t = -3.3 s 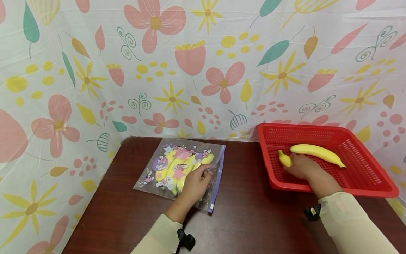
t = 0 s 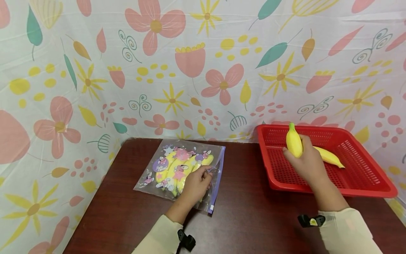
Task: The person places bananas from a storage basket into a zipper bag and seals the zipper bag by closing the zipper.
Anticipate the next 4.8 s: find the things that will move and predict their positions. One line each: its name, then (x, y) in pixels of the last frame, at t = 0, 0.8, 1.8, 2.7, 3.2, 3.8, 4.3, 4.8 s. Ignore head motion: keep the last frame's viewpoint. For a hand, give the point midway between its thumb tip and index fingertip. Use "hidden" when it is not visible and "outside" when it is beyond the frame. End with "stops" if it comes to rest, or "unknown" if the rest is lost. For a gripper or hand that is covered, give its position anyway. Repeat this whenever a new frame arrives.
yellow banana with green stem: (295, 145) (294, 145) (288, 149) (277, 152) (262, 161) (252, 168) (245, 171) (238, 173)
right hand: (296, 143) (295, 143) (285, 146) (273, 150) (261, 157) (252, 165) (249, 167) (244, 169)

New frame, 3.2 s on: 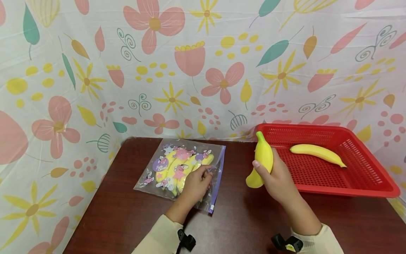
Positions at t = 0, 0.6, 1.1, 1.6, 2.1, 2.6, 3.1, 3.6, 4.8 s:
yellow banana with green stem: (263, 161) (253, 168) (246, 170) (239, 173) (233, 175) (230, 177) (227, 181) (227, 181) (226, 174)
right hand: (262, 157) (252, 164) (249, 167) (245, 168) (242, 169) (238, 173) stops

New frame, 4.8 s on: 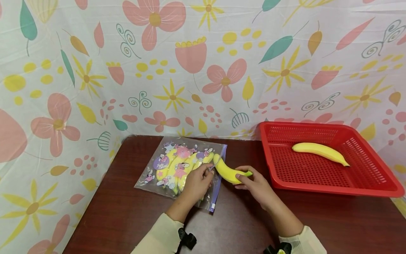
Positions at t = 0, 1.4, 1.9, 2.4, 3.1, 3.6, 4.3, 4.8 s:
yellow banana with green stem: (228, 173) (213, 174) (212, 172) (211, 171) (207, 166) stops
right hand: (243, 173) (225, 184) (224, 184) (224, 185) (220, 190) stops

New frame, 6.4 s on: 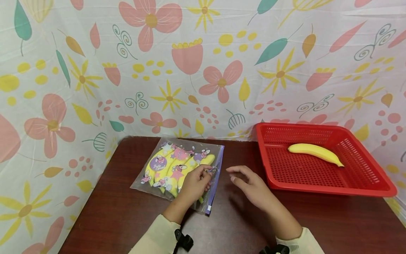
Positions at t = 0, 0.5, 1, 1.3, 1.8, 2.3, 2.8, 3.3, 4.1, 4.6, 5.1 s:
right hand: (236, 174) (245, 166) (258, 158) (266, 155) (277, 153) (289, 155) (298, 158) (305, 157) (314, 155) (320, 155) (318, 155)

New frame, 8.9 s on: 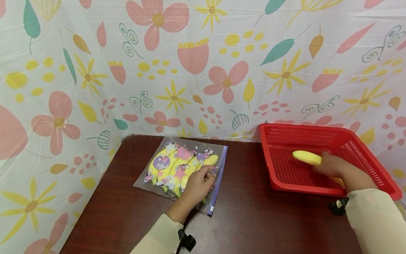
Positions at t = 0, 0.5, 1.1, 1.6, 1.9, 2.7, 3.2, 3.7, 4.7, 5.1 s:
long yellow banana: hidden (318, 162) (317, 154) (316, 151) (313, 151) (295, 156) (277, 161) (260, 167) (238, 175) (231, 179)

